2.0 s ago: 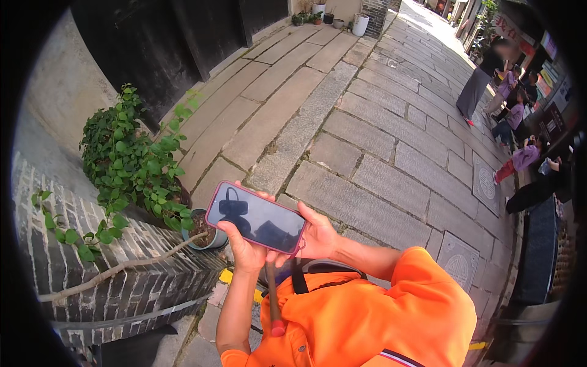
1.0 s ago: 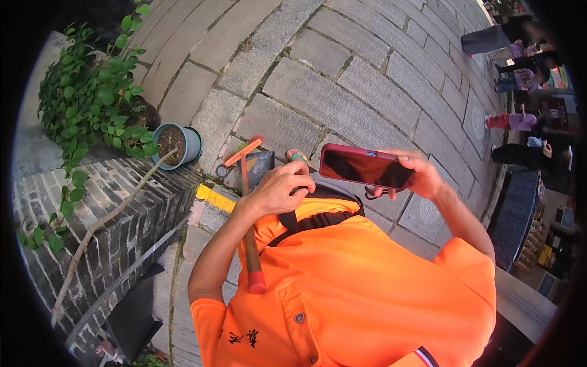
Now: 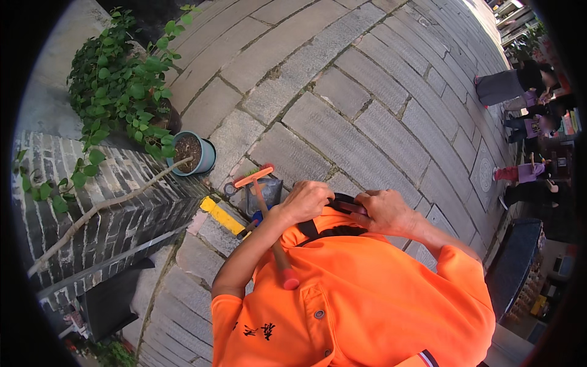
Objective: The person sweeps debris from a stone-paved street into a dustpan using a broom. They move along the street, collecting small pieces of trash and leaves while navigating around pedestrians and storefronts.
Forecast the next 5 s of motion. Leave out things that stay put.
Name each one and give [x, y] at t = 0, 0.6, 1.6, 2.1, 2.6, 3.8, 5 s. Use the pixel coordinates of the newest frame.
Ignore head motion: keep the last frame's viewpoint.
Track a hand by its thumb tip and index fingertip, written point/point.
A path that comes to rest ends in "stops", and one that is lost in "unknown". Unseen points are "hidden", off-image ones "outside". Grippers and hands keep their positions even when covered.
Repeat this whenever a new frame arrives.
orange broom with long handle: [266, 216] [266, 216] [266, 216] [266, 216] [266, 216] [266, 216] [255, 209]
left hand: [327, 199]/[330, 196] [329, 201]/[333, 199] [331, 205]/[336, 188] [332, 207]/[328, 195] [331, 205]/[326, 193] [324, 200]/[321, 188] [229, 234]/[226, 228]
right hand: [357, 216]/[362, 206] [366, 219]/[372, 213] [354, 210]/[360, 205] [360, 208]/[356, 201] [369, 221]/[378, 231] [359, 203]/[361, 208] [276, 227]/[270, 219]

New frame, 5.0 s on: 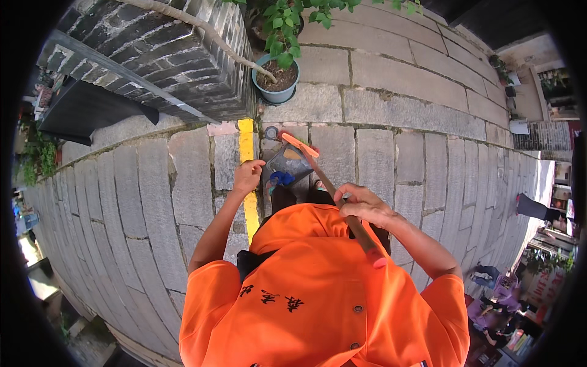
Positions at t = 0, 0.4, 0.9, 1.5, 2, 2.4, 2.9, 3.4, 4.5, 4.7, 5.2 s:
orange broom with long handle: [326, 181] [338, 184] [355, 159] [375, 211] [396, 212] [424, 176] [438, 114] [431, 92] [445, 33] [429, 17] outside
dark dustpan with blue-jointed handle: [286, 167] [290, 167] [286, 173] [282, 188] [293, 183] [322, 151] [338, 109] [341, 98] [376, 48] [369, 40] [342, 38]
left hand: [264, 171]/[266, 163] [289, 187]/[287, 180] [281, 187]/[280, 192] [278, 204]/[278, 209] [302, 200]/[298, 204] [339, 154]/[335, 159] [362, 96]/[358, 99] [373, 71]/[370, 73] [396, 14]/[394, 16] [389, 8]/[388, 11] [363, 5]/[363, 8]
right hand: [345, 213]/[340, 201] [363, 209]/[365, 212] [385, 198]/[387, 196] [415, 247]/[411, 242] [409, 267]/[407, 259] [434, 219]/[431, 217] [449, 144]/[447, 145] [472, 112]/[463, 113] [481, 44]/[474, 44] [461, 27]/[454, 26] outside

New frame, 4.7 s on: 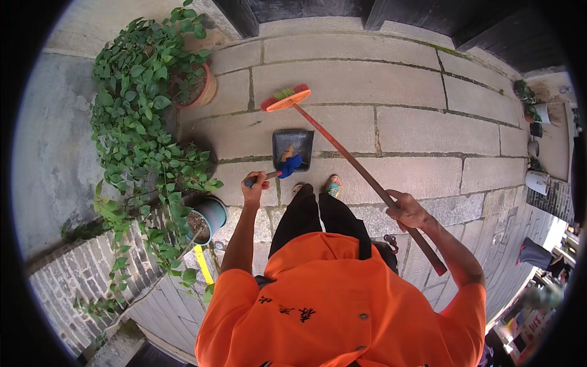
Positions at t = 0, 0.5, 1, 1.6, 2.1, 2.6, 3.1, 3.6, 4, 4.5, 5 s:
orange broom with long handle: [349, 158] [254, 117] [280, 140] [204, 130] [226, 108] [239, 124] [246, 116] [264, 137] [284, 166] [240, 120] [274, 206]
dark dustpan with blue-jointed handle: [292, 153] [242, 155] [233, 154] [234, 149] [232, 151] [232, 153] [230, 156] [228, 159] [231, 168] [228, 182] [231, 196]
left hand: [263, 173]/[263, 175] [227, 177]/[230, 180] [230, 175]/[232, 177] [231, 184]/[232, 186] [234, 184]/[235, 185] [231, 183]/[232, 183] [231, 180]/[233, 181] [230, 182]/[230, 184] [235, 191]/[232, 192] [221, 216]/[223, 216] [220, 221]/[222, 222]
right hand: [391, 213]/[385, 198] [285, 138]/[285, 135] [335, 169]/[330, 162] [211, 135]/[211, 132] [259, 115]/[256, 108] [273, 129]/[270, 121] [284, 139]/[281, 123] [321, 170]/[319, 150] [328, 200]/[327, 180] [270, 144]/[267, 125] [331, 244]/[323, 218]

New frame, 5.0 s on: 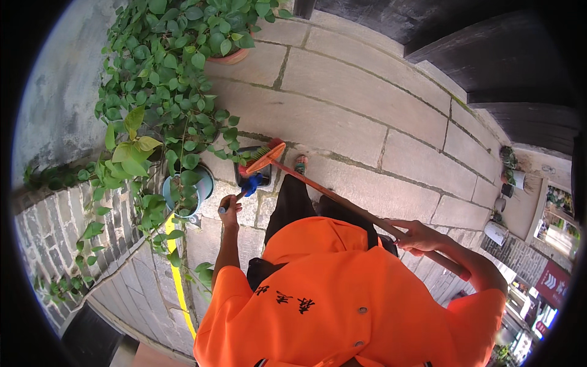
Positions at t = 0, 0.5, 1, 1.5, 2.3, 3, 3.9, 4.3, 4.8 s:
orange broom with long handle: [339, 200] [400, 250] [361, 316] [332, 328] [316, 320] [251, 337] [197, 331] [198, 335] [203, 339]
dark dustpan with blue-jointed handle: [253, 172] [302, 178] [405, 217] [410, 270] [391, 288] [312, 328] [215, 346] [205, 339] [204, 337]
left hand: [233, 197]/[234, 198] [290, 165]/[285, 170] [403, 208]/[395, 208] [430, 252]/[425, 249] [416, 288]/[415, 284] [329, 333]/[331, 330] [226, 351]/[228, 351] [211, 342]/[213, 342] [213, 343]/[215, 343]
right hand: [398, 243]/[386, 220] [383, 295]/[389, 276] [345, 319]/[345, 317] [334, 323]/[334, 324] [318, 318]/[318, 317] [265, 324]/[261, 320] [200, 326]/[198, 324] [198, 339]/[196, 333] [208, 348]/[205, 341]

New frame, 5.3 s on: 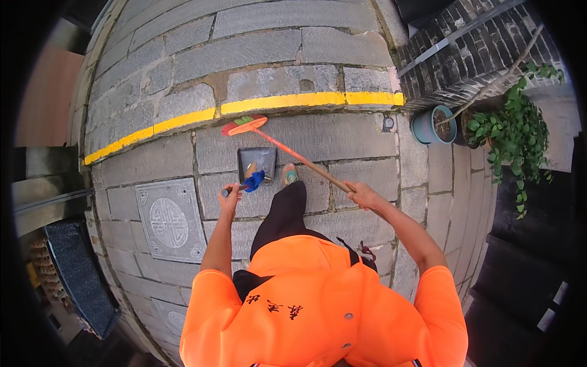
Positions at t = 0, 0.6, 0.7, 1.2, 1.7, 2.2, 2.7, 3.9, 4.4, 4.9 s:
orange broom with long handle: [310, 165] [370, 216] [381, 212] [330, 199] [339, 252] [365, 319] [364, 341] [399, 348] [423, 354] [438, 363]
dark dustpan with blue-jointed handle: [256, 168] [267, 186] [270, 179] [272, 144] [285, 159] [333, 209] [415, 262] [449, 309] [458, 327] [461, 338]
left hand: [237, 185]/[237, 187] [246, 186]/[243, 188] [249, 180]/[246, 182] [252, 146]/[249, 148] [256, 150]/[252, 152] [341, 180]/[332, 180] [426, 243]/[421, 242] [463, 300]/[461, 299] [465, 321]/[464, 320] [468, 334]/[468, 333]
right hand: [349, 197]/[345, 186] [378, 266]/[382, 253] [382, 261]/[388, 248] [335, 249]/[341, 234] [325, 305]/[331, 290] [336, 335]/[341, 329] [352, 342]/[350, 340] [397, 347]/[397, 348] [421, 357]/[420, 357] [434, 365]/[433, 364]

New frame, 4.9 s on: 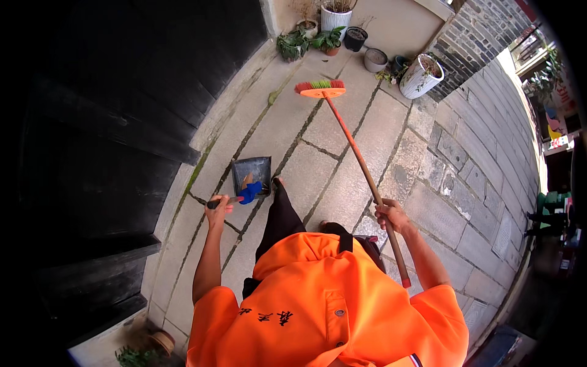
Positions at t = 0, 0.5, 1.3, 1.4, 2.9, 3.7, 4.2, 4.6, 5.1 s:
orange broom with long handle: [360, 160] [307, 87] [307, 99] [306, 98] [185, 178] [179, 236] [172, 213] [151, 273] [192, 289]
dark dustpan with blue-jointed handle: [251, 180] [246, 111] [236, 121] [235, 124] [164, 191] [167, 211] [152, 238] [156, 237] [164, 241]
left hand: [225, 196]/[226, 199] [236, 117]/[235, 122] [217, 144]/[219, 147] [215, 149]/[217, 152] [158, 200]/[159, 203] [154, 219]/[156, 220] [144, 247]/[146, 249] [147, 250]/[148, 249] [151, 229]/[154, 234]
right hand: [377, 207]/[375, 205] [318, 110]/[322, 115] [339, 133]/[340, 134] [339, 131]/[340, 132] [197, 212]/[198, 213] [196, 283]/[201, 285] [181, 241]/[184, 245] [161, 310]/[165, 313] [190, 316]/[192, 319]

